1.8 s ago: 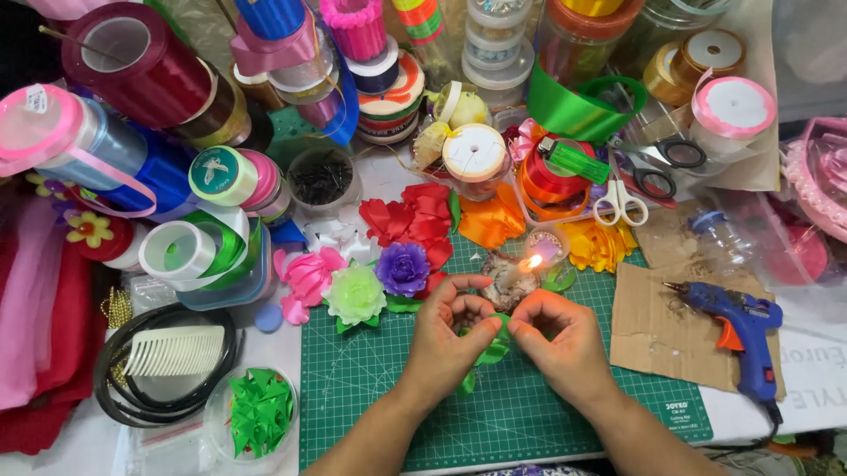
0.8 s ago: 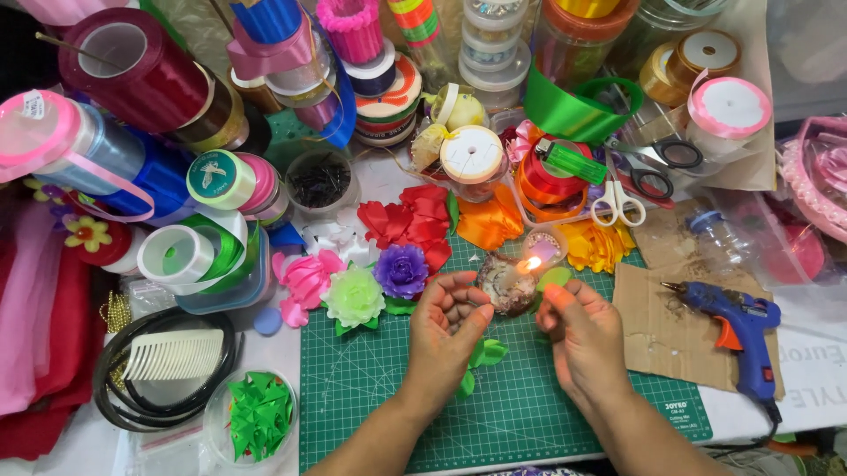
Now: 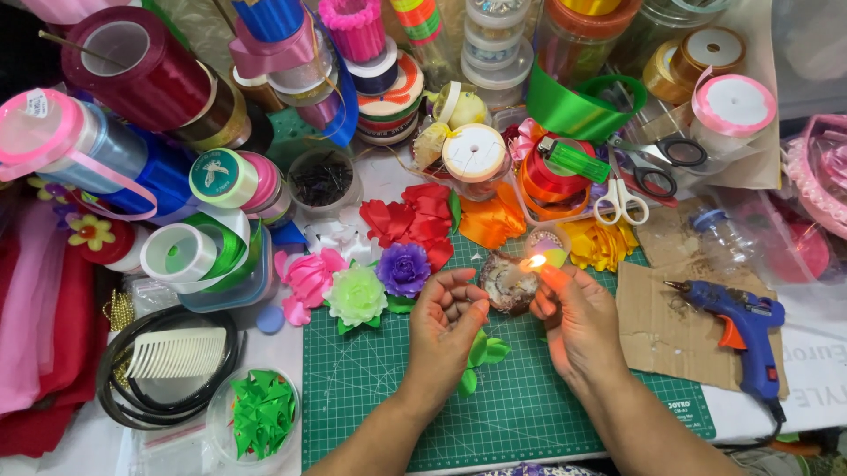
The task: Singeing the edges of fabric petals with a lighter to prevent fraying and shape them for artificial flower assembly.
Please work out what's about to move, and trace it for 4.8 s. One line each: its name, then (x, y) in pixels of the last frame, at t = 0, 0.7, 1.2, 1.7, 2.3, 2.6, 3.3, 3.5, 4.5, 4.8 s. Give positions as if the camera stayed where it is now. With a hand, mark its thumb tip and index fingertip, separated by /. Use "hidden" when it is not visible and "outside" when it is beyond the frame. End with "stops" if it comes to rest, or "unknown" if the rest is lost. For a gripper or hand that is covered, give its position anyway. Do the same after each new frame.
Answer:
green fabric leaf petal: (553, 260) (544, 270) (531, 278) (519, 281) (507, 318) (509, 318) (509, 317) (508, 317) (507, 327) (510, 327)
left hand: (484, 304)/(475, 275) (484, 303)/(475, 277) (484, 304)/(475, 277) (483, 301)/(475, 278) (500, 316)/(492, 288) (506, 320)/(492, 288) (509, 322)/(495, 286) stops
right hand: (544, 267)/(557, 289) (537, 280)/(549, 300) (525, 288)/(535, 307) (514, 290)/(524, 310) (517, 316)/(517, 309) (517, 320)/(520, 318) (522, 319)/(517, 311) (521, 323)/(518, 313) (523, 343)/(518, 327) (524, 341)/(512, 325)

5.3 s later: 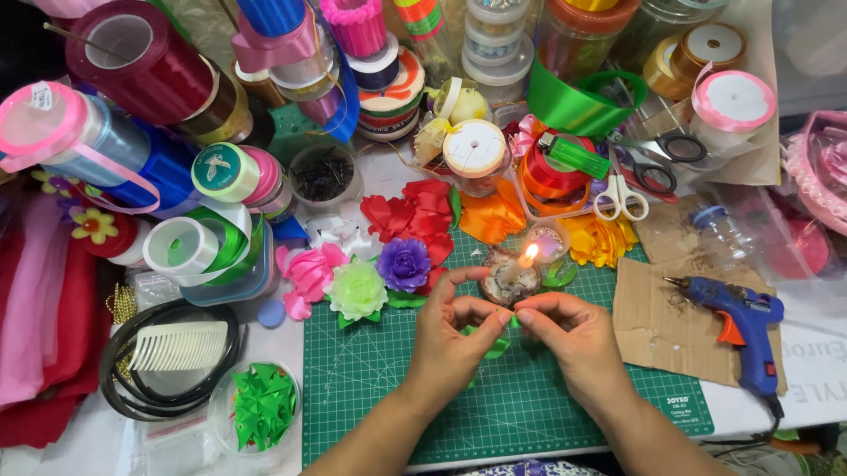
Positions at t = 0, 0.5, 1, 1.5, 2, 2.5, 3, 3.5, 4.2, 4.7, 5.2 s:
green fabric leaf petal: (513, 321) (512, 317) (517, 319) (522, 310) (515, 328) (515, 318) (555, 252) (554, 244) (548, 245) (545, 250) (530, 268)
left hand: (507, 314)/(490, 275) (505, 315)/(490, 274) (511, 320)/(492, 262) (510, 316)/(482, 265) (511, 324)/(495, 269) (508, 313)/(487, 273) (462, 291)/(434, 253) stops
right hand: (521, 314)/(516, 310) (518, 320)/(517, 322) (524, 321)/(524, 331) (522, 318)/(519, 314) (513, 333)/(513, 341) (519, 324)/(518, 328) (562, 256)/(563, 260) (558, 251)/(559, 261) (549, 254)/(551, 264) (545, 258)/(547, 267) (539, 265)/(542, 272)

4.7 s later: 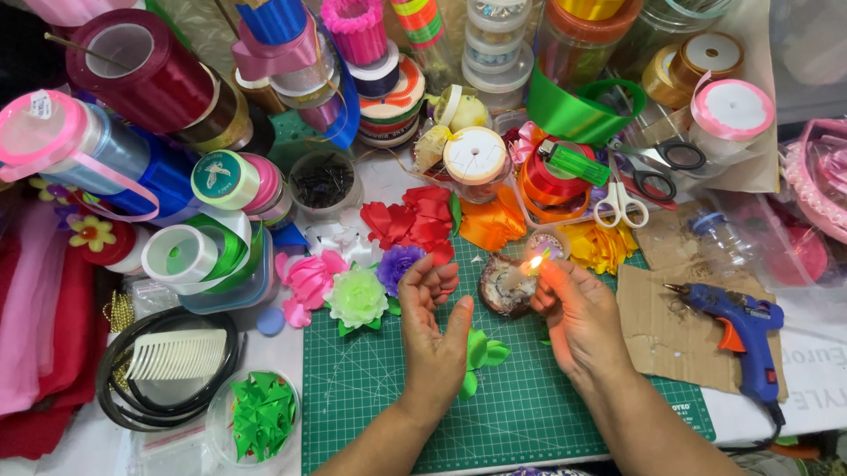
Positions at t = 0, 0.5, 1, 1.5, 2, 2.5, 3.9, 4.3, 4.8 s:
green fabric leaf petal: (544, 258) (529, 276) (525, 282) (524, 282) (540, 266) (549, 257) (511, 312) (512, 313) (514, 326)
left hand: (466, 300)/(434, 260) (465, 300)/(435, 261) (466, 300)/(434, 260) (466, 300)/(434, 260) (466, 301)/(436, 261) (466, 300)/(436, 260) (502, 322)/(497, 300) (501, 321)/(494, 296) (495, 328)/(495, 291)
right hand: (544, 266)/(547, 274) (539, 273)/(541, 280) (530, 284)/(533, 294) (532, 284)/(534, 293) (546, 270)/(550, 280) (553, 264)/(558, 280) (521, 312)/(521, 321) (519, 316)/(518, 322) (532, 329)/(532, 311)

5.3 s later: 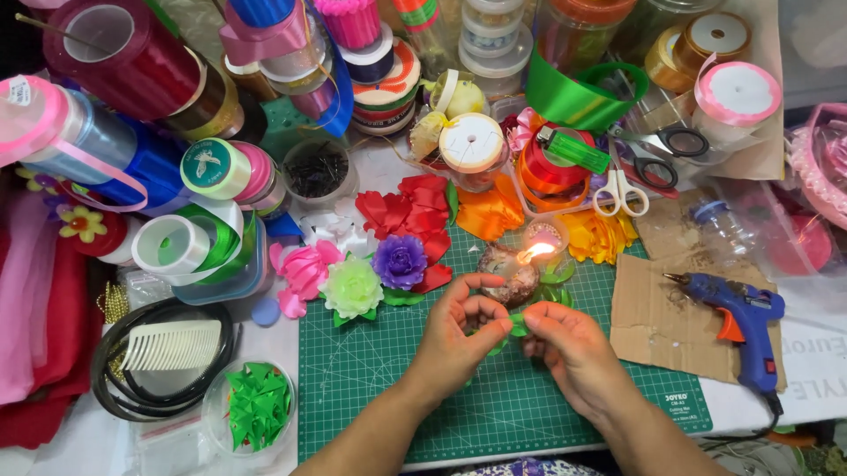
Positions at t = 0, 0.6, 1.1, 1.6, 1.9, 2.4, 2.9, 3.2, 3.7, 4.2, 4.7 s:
green fabric leaf petal: (517, 324) (520, 321) (556, 309) (555, 314) hidden hidden hidden hidden hidden hidden hidden
green fabric leaf petal: hidden hidden (489, 344) (489, 344) (489, 344) (477, 338) (521, 316) (521, 314) (522, 310) (564, 258) (558, 244)
left hand: (511, 324)/(504, 286) (508, 318)/(500, 284) (477, 292)/(463, 264) (464, 287)/(450, 257) (459, 282)/(449, 259) (468, 286)/(457, 261) (517, 326)/(505, 289) (506, 315)/(498, 284) (508, 316)/(496, 281) (478, 297)/(460, 266) (478, 296)/(462, 265)
right hand: (527, 317)/(523, 327) (546, 311)/(525, 319) (571, 297)/(567, 304) (573, 296)/(571, 298) (493, 349)/(481, 330) (480, 349)/(480, 337) (531, 314)/(519, 312) (538, 313)/(519, 301) (523, 318)/(521, 321) (566, 263)/(569, 281) (558, 250)/(562, 268)

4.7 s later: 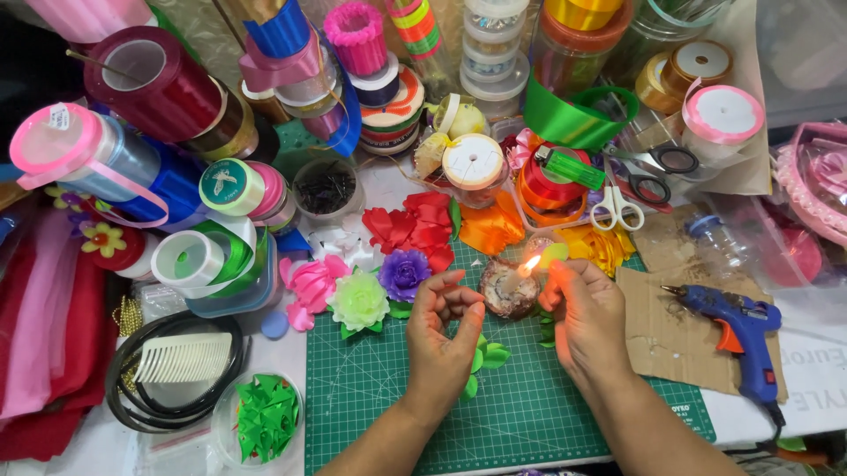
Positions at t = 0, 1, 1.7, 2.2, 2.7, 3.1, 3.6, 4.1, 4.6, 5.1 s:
green fabric leaf petal: (555, 255) (546, 262) (542, 273) (534, 282) (518, 290) (505, 330) (513, 320) (553, 290) (551, 271) (546, 274)
left hand: (479, 306)/(464, 276) (479, 307)/(469, 281) (479, 306)/(469, 281) (478, 306)/(469, 281) (482, 306)/(470, 281) (500, 325)/(490, 289) (500, 324)/(488, 291) (495, 318)/(482, 285) (487, 313)/(473, 282) (487, 312)/(474, 281)
right hand: (556, 263)/(560, 279) (549, 268)/(553, 284) (544, 281)/(552, 298) (537, 289)/(546, 306) (523, 297)/(528, 310) (507, 331)/(511, 337) (515, 334)/(514, 328) (553, 297)/(562, 311) (547, 277)/(554, 292) (543, 280)/(551, 295)

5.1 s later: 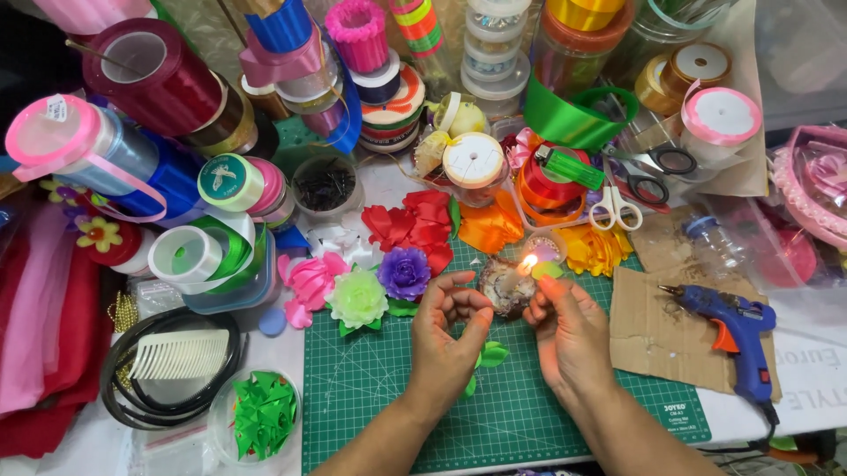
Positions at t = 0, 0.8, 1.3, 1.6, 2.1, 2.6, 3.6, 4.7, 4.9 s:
green fabric leaf petal: (547, 271) (550, 267) (545, 271) (538, 274) (511, 293) (505, 313) (537, 275) (510, 323) (510, 321)
left hand: (487, 309)/(474, 279) (489, 311)/(477, 279) (488, 311)/(476, 279) (488, 310)/(476, 280) (493, 309)/(477, 278) (495, 319)/(486, 285) (494, 315)/(483, 283) (508, 328)/(496, 290) (508, 327)/(496, 291)
right hand: (542, 278)/(550, 293) (546, 273)/(554, 296) (541, 278)/(549, 299) (536, 283)/(545, 300) (510, 302)/(518, 317) (513, 320)/(510, 323) (540, 281)/(544, 295) (520, 325)/(518, 319) (519, 325)/(520, 320)

